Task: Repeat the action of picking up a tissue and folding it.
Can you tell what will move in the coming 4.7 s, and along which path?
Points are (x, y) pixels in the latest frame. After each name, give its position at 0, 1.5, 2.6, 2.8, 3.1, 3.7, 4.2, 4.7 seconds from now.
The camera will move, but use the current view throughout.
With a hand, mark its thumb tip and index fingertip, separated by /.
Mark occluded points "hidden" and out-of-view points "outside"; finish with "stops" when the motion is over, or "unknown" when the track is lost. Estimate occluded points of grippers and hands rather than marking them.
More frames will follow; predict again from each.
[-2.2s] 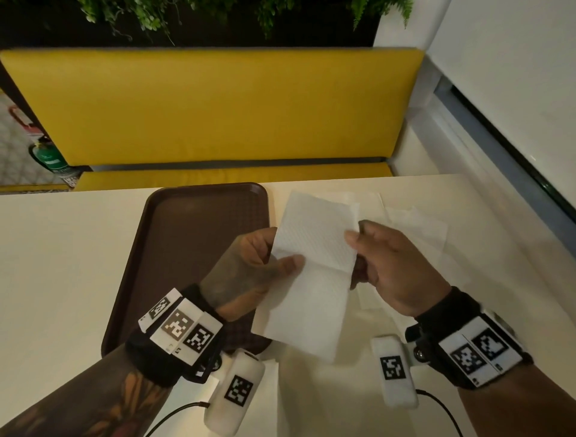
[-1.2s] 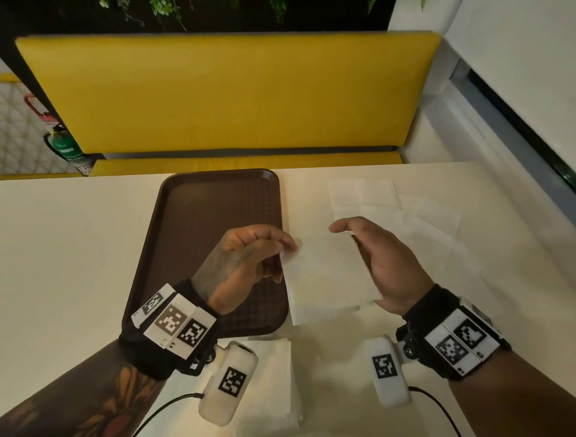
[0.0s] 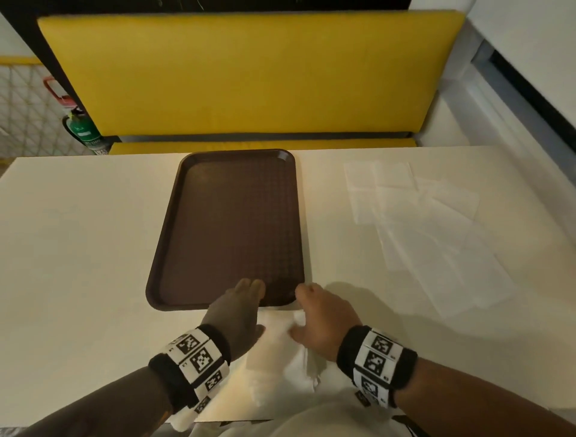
white paper tissue: (277, 341) (287, 332) (287, 332) (287, 332) (287, 332) (287, 332) (287, 332) hidden
white paper tissue: (447, 212) (453, 198) (358, 198) (357, 200) (364, 205) (367, 214) (339, 225) (282, 340)
left hand: (271, 321)/(269, 293) (344, 246)/(337, 235) (349, 185)/(349, 177) (350, 182)/(350, 178) (336, 185)/(343, 181) (344, 190)/(345, 189) (326, 209)/(325, 203) (273, 326)/(271, 308)
right hand: (288, 326)/(294, 303) (448, 214)/(450, 216) (404, 184)/(384, 206) (378, 191)/(368, 196) (385, 192)/(375, 185) (384, 185)/(378, 178) (358, 215)/(351, 211) (296, 332)/(295, 318)

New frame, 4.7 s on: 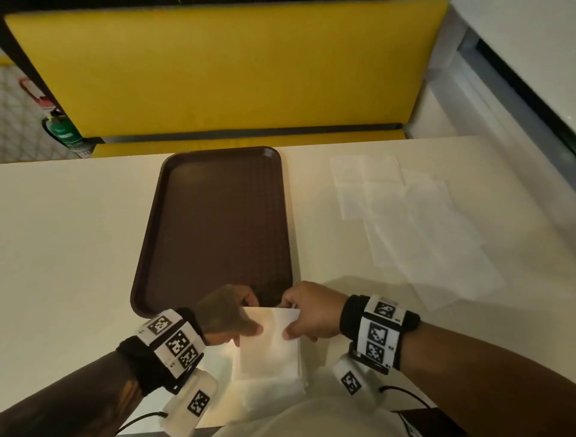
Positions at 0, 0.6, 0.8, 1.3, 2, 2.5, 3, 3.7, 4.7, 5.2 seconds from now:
white paper tissue: (419, 261) (419, 261) (419, 261) (419, 261) (347, 210) (343, 208) (340, 201) (342, 215) (337, 222) (283, 294)
left hand: (260, 330)/(257, 312) (292, 289)/(284, 272) (311, 258)/(312, 251) (354, 250)/(344, 258) (344, 216)/(349, 225) (333, 206)/(337, 200) (327, 202)/(303, 166) (329, 190)/(308, 164) (304, 202)/(318, 199) (274, 269)/(273, 258)
right hand: (283, 335)/(283, 320) (307, 288)/(321, 277) (386, 275)/(400, 266) (421, 263)/(417, 264) (332, 245)/(333, 245) (363, 209)/(368, 225) (361, 198)/(375, 175) (359, 190)/(347, 189) (353, 195)/(346, 195) (304, 280)/(309, 277)

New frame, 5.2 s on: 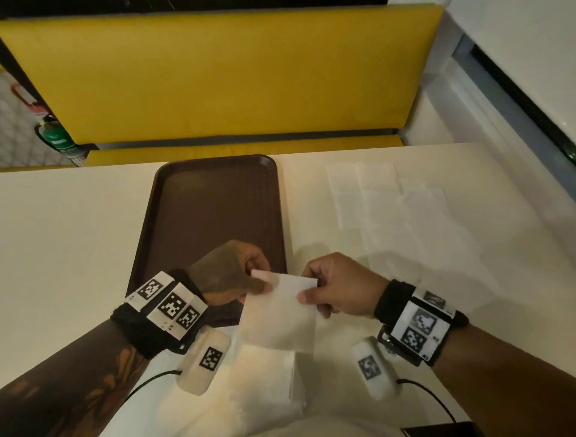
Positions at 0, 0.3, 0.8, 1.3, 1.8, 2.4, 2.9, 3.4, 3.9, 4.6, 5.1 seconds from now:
white paper tissue: (279, 311) (261, 356) (266, 359) (266, 359) (266, 359) (266, 359) (266, 359) (266, 359) (266, 359) hidden hidden
white paper tissue: (389, 234) (389, 234) (389, 234) (389, 234) (394, 223) (344, 243) (317, 228) (314, 236) (300, 255) (261, 363) (262, 377)
left hand: (269, 286)/(268, 274) (249, 334)/(249, 323) (271, 317)/(265, 297) (324, 243)/(324, 245) (354, 229)/(353, 248) (322, 218)/(331, 216) (302, 226)/(290, 197) (292, 221)/(287, 208) (284, 227)/(279, 223) (249, 339)/(245, 325) (267, 354)/(273, 338)
right hand: (300, 296)/(305, 293) (275, 344)/(280, 333) (281, 322)/(295, 309) (380, 261)/(388, 257) (377, 240)/(378, 236) (382, 209)/(377, 225) (340, 221)/(344, 224) (333, 225)/(333, 214) (322, 226)/(325, 229) (282, 335)/(287, 329) (274, 357)/(278, 351)

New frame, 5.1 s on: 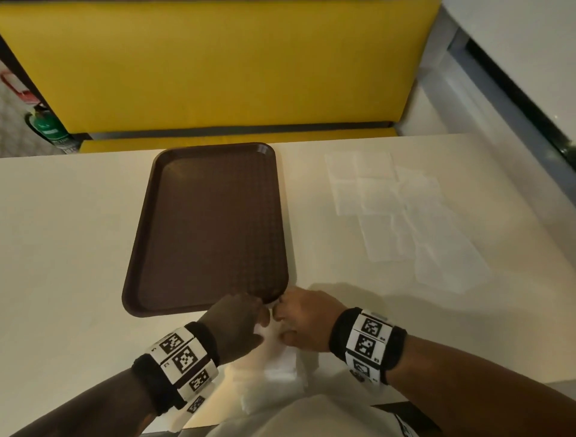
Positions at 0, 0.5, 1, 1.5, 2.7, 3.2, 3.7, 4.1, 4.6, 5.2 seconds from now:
white paper tissue: (265, 351) (268, 338) (268, 338) (268, 338) (268, 338) (268, 338) hidden hidden hidden hidden
white paper tissue: (378, 230) (378, 230) (385, 203) (332, 193) (325, 209) (285, 265) (265, 341) (266, 354) (267, 340) (267, 340)
left hand: (270, 330)/(276, 316) (315, 227)/(309, 222) (321, 223)/(318, 234) (330, 215)/(326, 220) (306, 192)/(300, 191) (271, 244)/(269, 222) (255, 320)/(251, 298) (266, 330)/(272, 316) (293, 242)/(290, 243) (306, 213)/(306, 225)
right hand: (276, 333)/(281, 328) (357, 249)/(367, 245) (359, 229)/(361, 227) (315, 233)/(317, 228) (344, 191)/(345, 190) (311, 242)/(313, 241) (281, 325)/(288, 312) (271, 341)/(272, 324) (336, 216)/(345, 215) (333, 207)/(333, 203)

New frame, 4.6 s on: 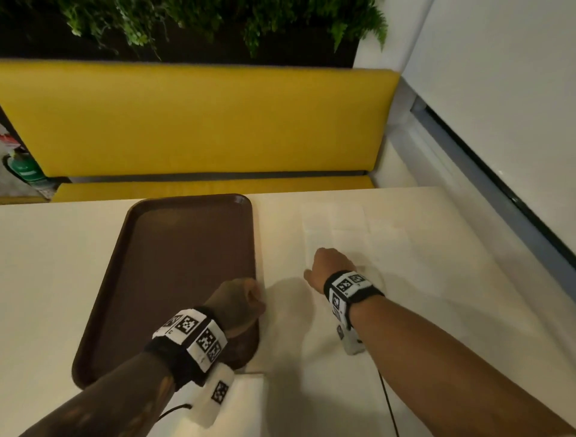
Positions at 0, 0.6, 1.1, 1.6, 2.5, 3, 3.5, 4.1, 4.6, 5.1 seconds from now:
white paper tissue: (320, 231) (312, 234) (272, 244) (273, 290) (270, 283) (256, 289) (238, 401) (235, 421) (237, 413) (237, 413)
left hand: (263, 300)/(260, 300) (277, 269)/(277, 282) (280, 258)/(284, 263) (272, 271)/(276, 264) (254, 256)/(249, 255) (236, 285)/(236, 268) (215, 382)/(216, 361) (226, 397)/(236, 378) (268, 307)/(268, 302) (284, 295)/(280, 296)
right hand: (308, 270)/(317, 268) (305, 261)/(305, 256) (268, 303)/(270, 293) (300, 263)/(301, 274) (289, 265)/(292, 261) (281, 264)/(279, 268) (245, 371)/(250, 364) (239, 408)/(248, 403) (322, 285)/(332, 283) (347, 254)/(345, 253)

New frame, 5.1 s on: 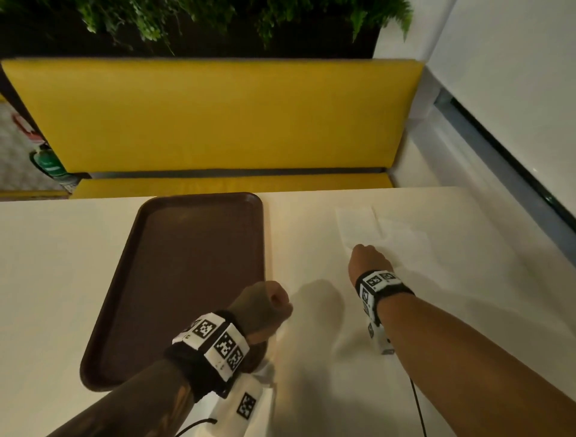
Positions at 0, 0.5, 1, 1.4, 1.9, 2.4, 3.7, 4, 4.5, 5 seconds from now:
white paper tissue: (359, 232) (302, 250) (283, 267) (269, 269) (271, 277) (263, 295) (240, 432) (240, 422) stops
white paper tissue: (440, 315) (440, 315) (440, 315) (440, 315) (440, 315) (440, 315) (440, 315) (440, 315) (440, 315) (432, 291)
left hand: (291, 303)/(286, 304) (295, 252)/(304, 276) (279, 269)/(283, 254) (264, 274)/(249, 233) (257, 265)/(251, 249) (242, 266)/(240, 261) (234, 421)/(242, 400) (243, 352)/(242, 348) (275, 306)/(272, 303) (284, 306)/(278, 299)
right hand: (360, 259)/(358, 258) (292, 292)/(290, 278) (317, 257)/(327, 256) (304, 267)/(302, 234) (299, 262)/(294, 252) (292, 273)/(294, 275) outside/(238, 405) (266, 353)/(282, 352) (431, 286)/(446, 281) (413, 290)/(447, 288)

